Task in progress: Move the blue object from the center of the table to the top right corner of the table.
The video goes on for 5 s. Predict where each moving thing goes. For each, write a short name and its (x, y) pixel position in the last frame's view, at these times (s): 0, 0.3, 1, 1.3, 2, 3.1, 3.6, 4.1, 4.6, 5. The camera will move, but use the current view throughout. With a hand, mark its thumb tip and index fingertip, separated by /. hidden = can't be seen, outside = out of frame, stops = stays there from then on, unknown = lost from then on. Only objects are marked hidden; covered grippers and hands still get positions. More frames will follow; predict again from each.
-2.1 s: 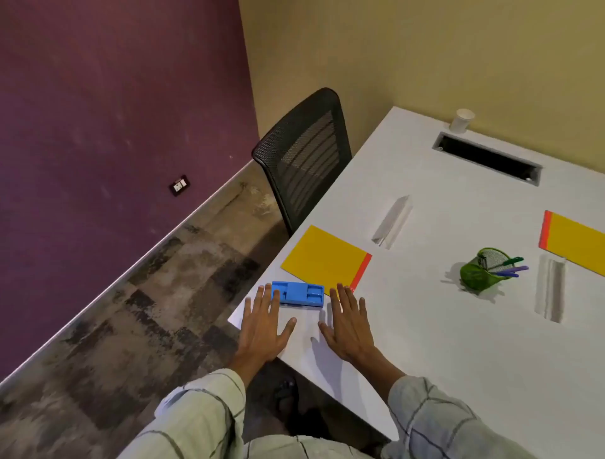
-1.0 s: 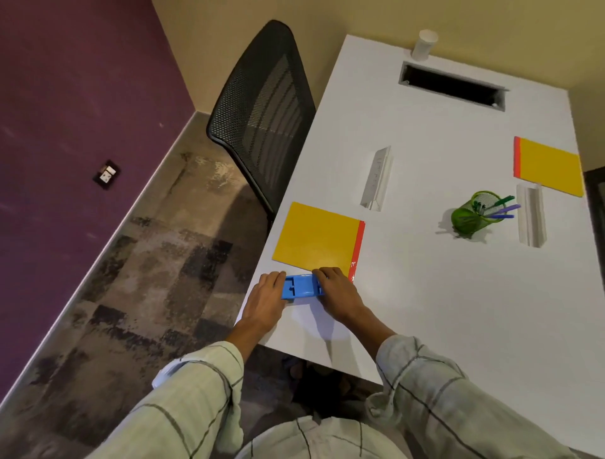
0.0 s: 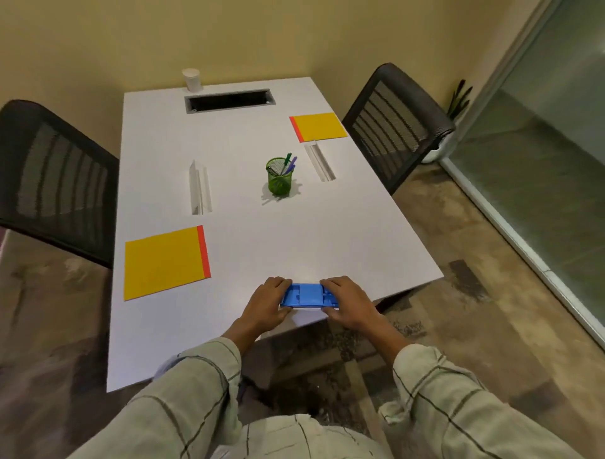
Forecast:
blue whiteboard eraser: (310, 295) (360, 283) (450, 231) (498, 215) (535, 136) (392, 26) (327, 47) (281, 59) (241, 77) (225, 79)
left hand: (298, 309)/(296, 282) (343, 293)/(343, 267) (437, 233)/(440, 213) (483, 216)/(483, 197) (518, 136)/(514, 121) (386, 28)/(383, 25) (323, 48)/(316, 46) (296, 57)/(273, 50) (264, 77)/(244, 73) (250, 78)/(231, 74)
right hand: (325, 309)/(325, 281) (371, 300)/(373, 271) (462, 244)/(467, 225) (508, 228)/(509, 212) (549, 138)/(543, 127) (408, 26)/(398, 13) (341, 44)/(334, 40) (292, 58)/(291, 53) (250, 74)/(246, 69) (234, 77)/(230, 72)

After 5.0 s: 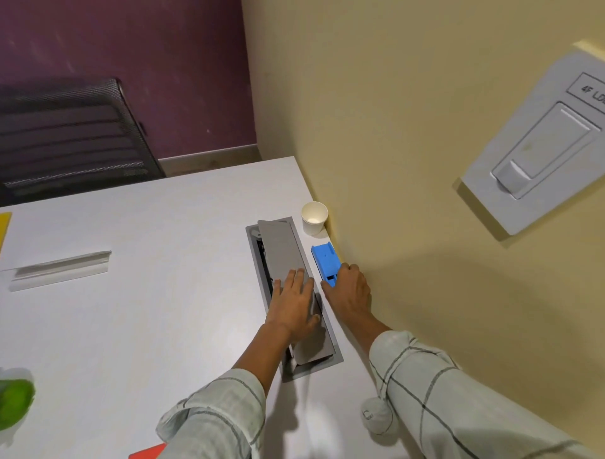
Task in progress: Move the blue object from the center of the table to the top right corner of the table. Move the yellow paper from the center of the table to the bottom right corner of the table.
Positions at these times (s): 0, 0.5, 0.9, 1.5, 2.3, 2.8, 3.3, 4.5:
yellow notepad with red strip: (148, 453) (148, 453) (148, 453) (148, 453) outside outside outside outside
left hand: (320, 311)/(311, 272) (314, 308)/(303, 271) (316, 314)/(303, 278) (220, 396)/(192, 362) outside outside outside outside
right hand: (322, 280)/(341, 271) (321, 282)/(343, 270) (319, 290)/(340, 265) (255, 388)/(256, 352) outside outside outside (386, 453)/(401, 414)

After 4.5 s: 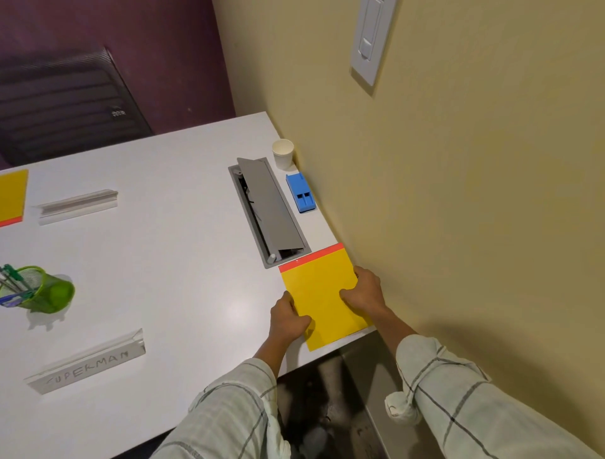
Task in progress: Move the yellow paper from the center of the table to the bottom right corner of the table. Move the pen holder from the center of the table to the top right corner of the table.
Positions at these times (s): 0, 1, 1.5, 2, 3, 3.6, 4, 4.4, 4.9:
left hand: (308, 321)/(299, 310) (331, 346)/(309, 302) (332, 345)/(309, 300) (331, 345)/(309, 301) (223, 349)/(194, 318) (47, 425)/outside (35, 406)/outside (33, 345)/outside (38, 325)/(2, 309)
right hand: (339, 293)/(352, 273) (327, 331)/(343, 290) (325, 337)/(343, 293) (327, 335)/(344, 292) (235, 338)/(238, 296) (76, 391)/(81, 336) (51, 376)/(56, 322) (44, 323)/(45, 277) (32, 309)/(36, 261)

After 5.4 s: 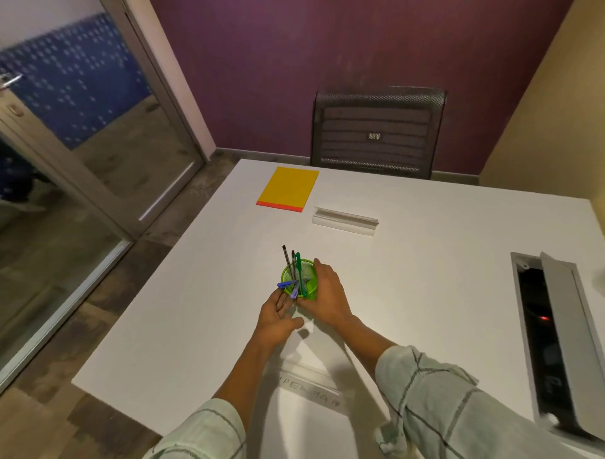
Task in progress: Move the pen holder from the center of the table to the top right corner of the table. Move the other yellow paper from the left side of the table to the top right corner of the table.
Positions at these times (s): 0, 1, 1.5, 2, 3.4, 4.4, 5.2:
green mesh pen holder: (301, 281) (549, 407) outside outside outside stops
left hand: (302, 326)/(293, 290) outside/(531, 397) outside outside outside outside/(205, 404) outside
right hand: (293, 299)/(316, 261) (540, 434)/(591, 408) outside outside outside outside/(253, 393) outside/(20, 430)

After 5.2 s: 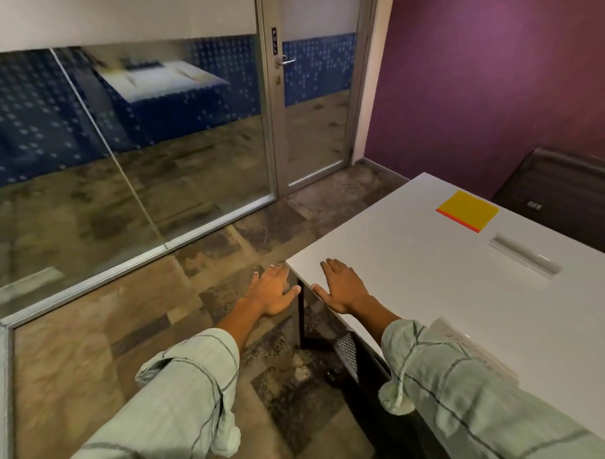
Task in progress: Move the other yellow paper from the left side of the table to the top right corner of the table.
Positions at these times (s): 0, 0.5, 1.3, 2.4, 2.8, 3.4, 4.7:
yellow notepad with red strip: (467, 210) (467, 210) (467, 210) (467, 210) (467, 210) (464, 215) (472, 183)
left hand: (298, 286)/(286, 266) (257, 246)/(253, 231) (292, 182)/(296, 175) (426, 153)/(437, 156) (465, 175)/(480, 182) (475, 206)/(493, 217) (501, 173)/(503, 177)
right hand: (313, 283)/(322, 261) (273, 243)/(286, 230) (305, 187)/(319, 184) (427, 167)/(438, 178) (453, 186)/(450, 200) (456, 191)/(445, 204) (455, 174)/(460, 174)

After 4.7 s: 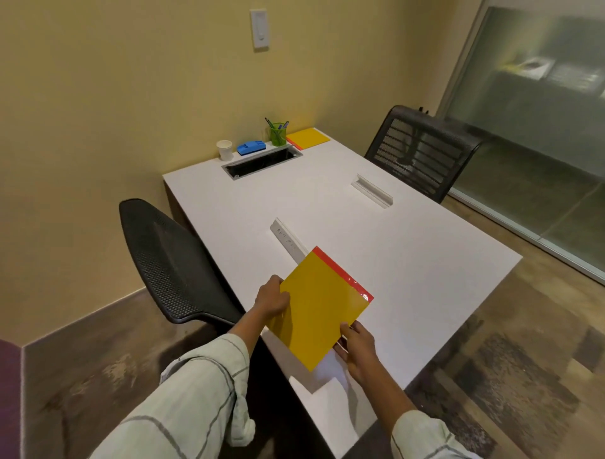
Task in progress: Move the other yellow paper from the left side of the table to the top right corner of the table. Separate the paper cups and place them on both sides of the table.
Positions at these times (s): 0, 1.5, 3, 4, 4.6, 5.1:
yellow notepad with red strip: (318, 307) (162, 157) (194, 177) stops
left hand: (282, 293)/(282, 287) (121, 148)/(132, 142) (172, 184)/(185, 171) (173, 183)/(186, 173) (191, 160)/(199, 148) (204, 157)/(212, 147)
right hand: (342, 325)/(337, 319) (181, 167)/(185, 162) (199, 181)/(201, 181) (169, 183)/(197, 175) (198, 149)/(214, 141) (210, 146)/(228, 138)

